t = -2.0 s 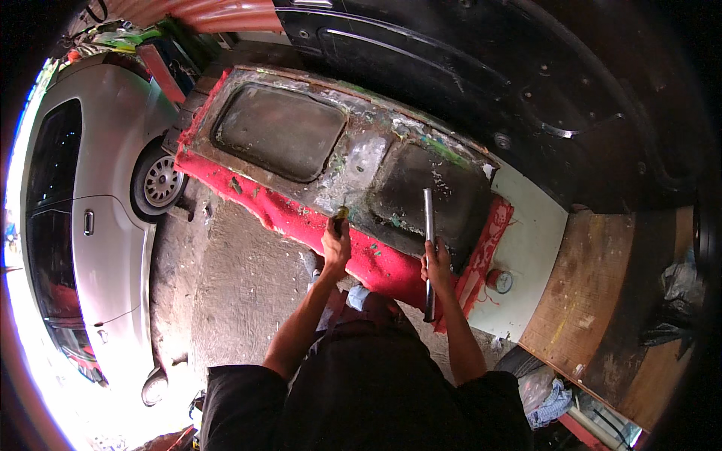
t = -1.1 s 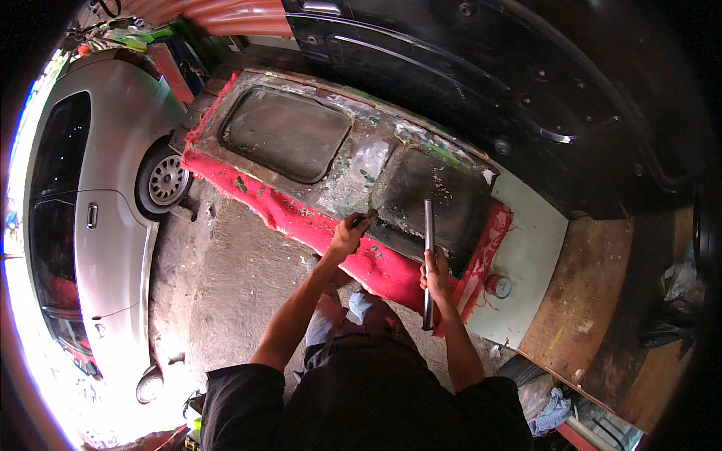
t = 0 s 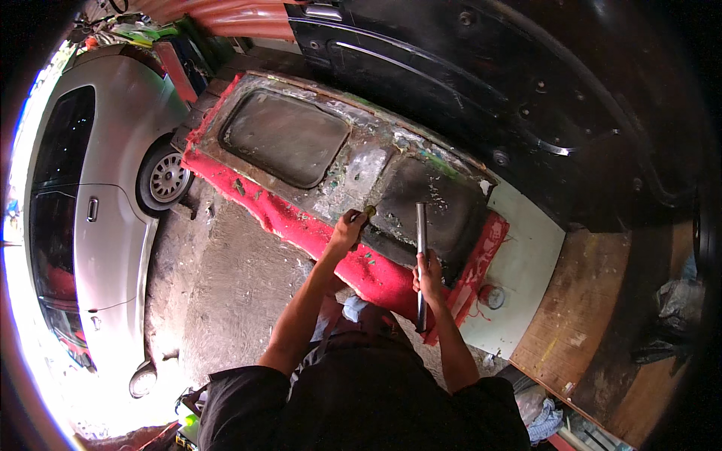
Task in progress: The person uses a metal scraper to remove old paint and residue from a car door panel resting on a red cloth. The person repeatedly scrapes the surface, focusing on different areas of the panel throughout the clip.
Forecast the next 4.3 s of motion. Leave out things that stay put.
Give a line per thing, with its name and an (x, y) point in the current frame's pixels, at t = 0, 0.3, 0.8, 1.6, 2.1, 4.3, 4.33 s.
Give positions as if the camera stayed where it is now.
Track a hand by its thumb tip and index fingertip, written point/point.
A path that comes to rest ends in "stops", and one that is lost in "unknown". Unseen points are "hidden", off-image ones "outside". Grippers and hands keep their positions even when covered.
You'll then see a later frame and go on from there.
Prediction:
dark-handled paint scraper: (362, 220) (352, 225) (339, 235) (319, 237) (335, 233) (345, 212) (345, 212)
silver metal pipe: (422, 267) (418, 268) (413, 270) (388, 271) (372, 280) (378, 259) (369, 259)
left hand: (358, 210)/(356, 216) (350, 217)/(349, 221) (340, 233)/(339, 228) (320, 234)/(328, 225) (338, 237)/(347, 221) (343, 213)/(338, 204) (341, 213)/(336, 204)
right hand: (418, 255)/(419, 259) (415, 255)/(415, 258) (410, 258)/(410, 257) (383, 259)/(384, 261) (369, 267)/(370, 272) (366, 256)/(374, 251) (365, 256)/(374, 251)

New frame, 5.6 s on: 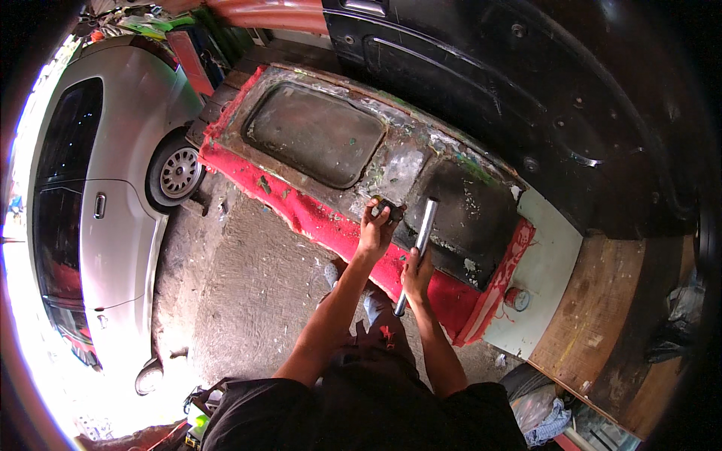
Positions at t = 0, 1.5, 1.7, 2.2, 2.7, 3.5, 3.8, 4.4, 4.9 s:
silver metal pipe: (417, 257) (419, 256) (423, 257) (434, 253) (438, 252) (436, 251) (414, 254) (425, 261) (424, 259)
right hand: (412, 250)/(413, 248) (414, 251)/(413, 252) (415, 255)/(416, 254) (418, 251)/(420, 247) (428, 250)/(429, 248) (429, 245)/(430, 245) (406, 248)/(410, 248) (421, 255)/(419, 257) (413, 257)/(414, 257)

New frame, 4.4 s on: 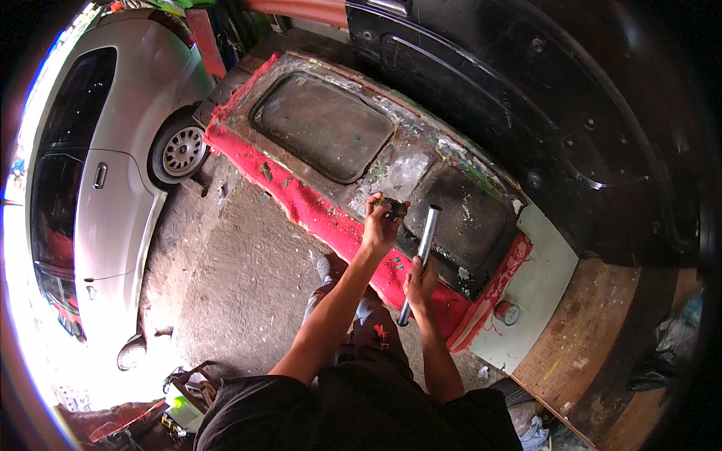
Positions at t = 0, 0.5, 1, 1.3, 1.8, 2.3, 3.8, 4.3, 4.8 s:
right hand: (416, 259)/(414, 261) (408, 260)/(409, 260) (413, 263)/(411, 261) (416, 262)/(417, 260) (411, 249)/(411, 252) (425, 252)/(419, 254) (409, 245)/(413, 242) (412, 247)/(412, 250) (421, 251)/(418, 256)

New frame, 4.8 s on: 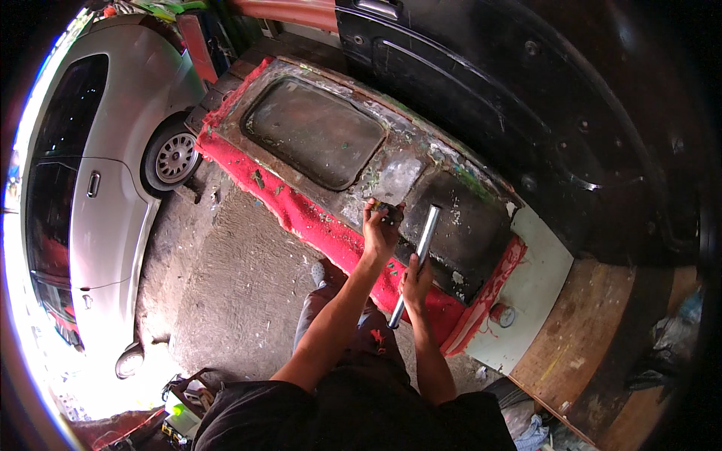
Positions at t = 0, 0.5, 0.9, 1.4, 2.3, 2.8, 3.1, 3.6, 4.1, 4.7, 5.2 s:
dark-handled paint scraper: (385, 211) (383, 211) (387, 208) (387, 206) (383, 212) (383, 210) (382, 212) (380, 213) (375, 215) stops
silver metal pipe: (415, 266) (403, 260) (411, 261) (404, 259) (422, 263) (415, 266) (415, 264) (418, 264) (404, 277) (393, 268) (407, 268)
left hand: (385, 212)/(376, 200) (388, 212)/(377, 198) (385, 209)/(374, 197) (387, 206)/(374, 193) (383, 212)/(370, 198) (381, 209)/(372, 196) (377, 209)/(371, 195) (376, 211)/(372, 196) stops
right hand: (414, 257)/(411, 262) (396, 254)/(404, 248) (415, 254)/(415, 256) (398, 250)/(405, 249) (418, 255)/(414, 257) (410, 257)/(407, 261) (405, 258)/(405, 259) (411, 258)/(409, 258) (394, 273)/(395, 267) (383, 267)/(390, 261) (400, 265)/(401, 265)

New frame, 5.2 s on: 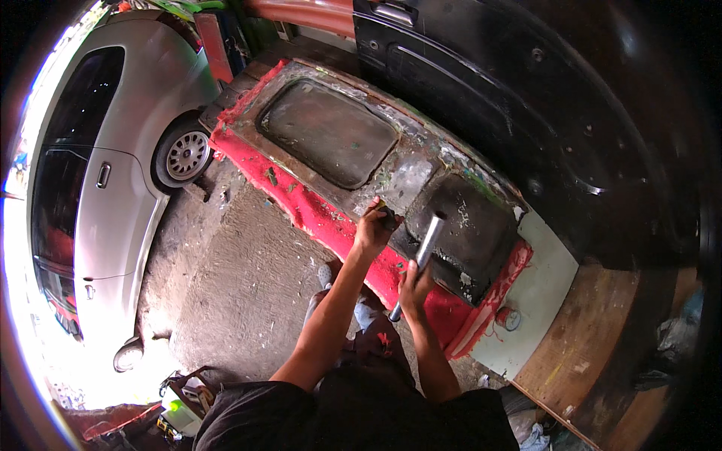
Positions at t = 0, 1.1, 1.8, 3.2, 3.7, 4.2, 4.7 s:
dark-handled paint scraper: (387, 215) (398, 214) (405, 209) (395, 197) (403, 205) (407, 207) (395, 202)
silver metal pipe: (417, 267) (419, 281) (420, 280) (427, 259) (427, 257) (439, 253) (422, 254)
left hand: (384, 212)/(380, 198) (401, 215)/(396, 204) (405, 205)/(408, 200) (395, 192)/(395, 190) (404, 195)/(405, 195) (406, 197)/(406, 197) (398, 194)/(395, 193)
right hand: (410, 263)/(411, 264) (414, 273)/(413, 271) (416, 272)/(415, 273) (429, 247)/(423, 252) (428, 246)/(422, 252) (439, 243)/(432, 252) (422, 243)/(418, 249)

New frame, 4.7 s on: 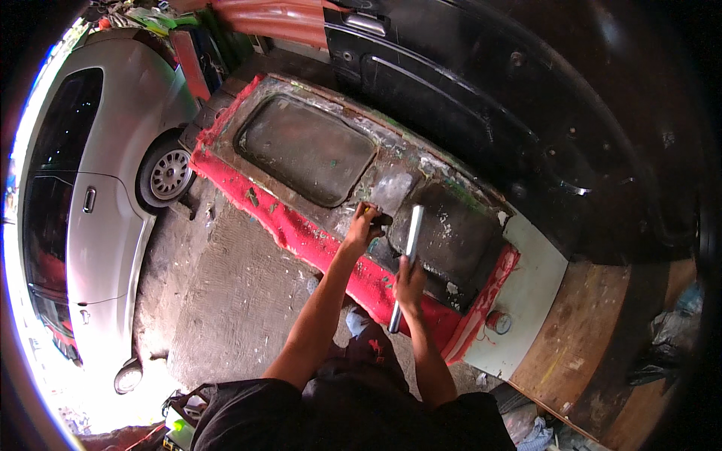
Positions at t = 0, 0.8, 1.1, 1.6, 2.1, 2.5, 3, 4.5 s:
dark-handled paint scraper: (377, 218) (385, 224) (382, 216) (385, 209) (377, 213) (379, 225) (356, 244) (354, 236)
left hand: (379, 209)/(376, 208) (384, 214)/(385, 214) (381, 206)/(382, 207) (382, 199)/(384, 201) (378, 204)/(376, 206) (379, 215)/(377, 217) (365, 236)/(364, 238) (364, 228)/(361, 236)
right hand: (405, 257)/(403, 263) (411, 257)/(405, 261) (418, 255)/(411, 259) (405, 246)/(404, 253) (408, 246)/(409, 249) (415, 244)/(410, 255) (392, 270)/(392, 276) (394, 281)/(400, 266)

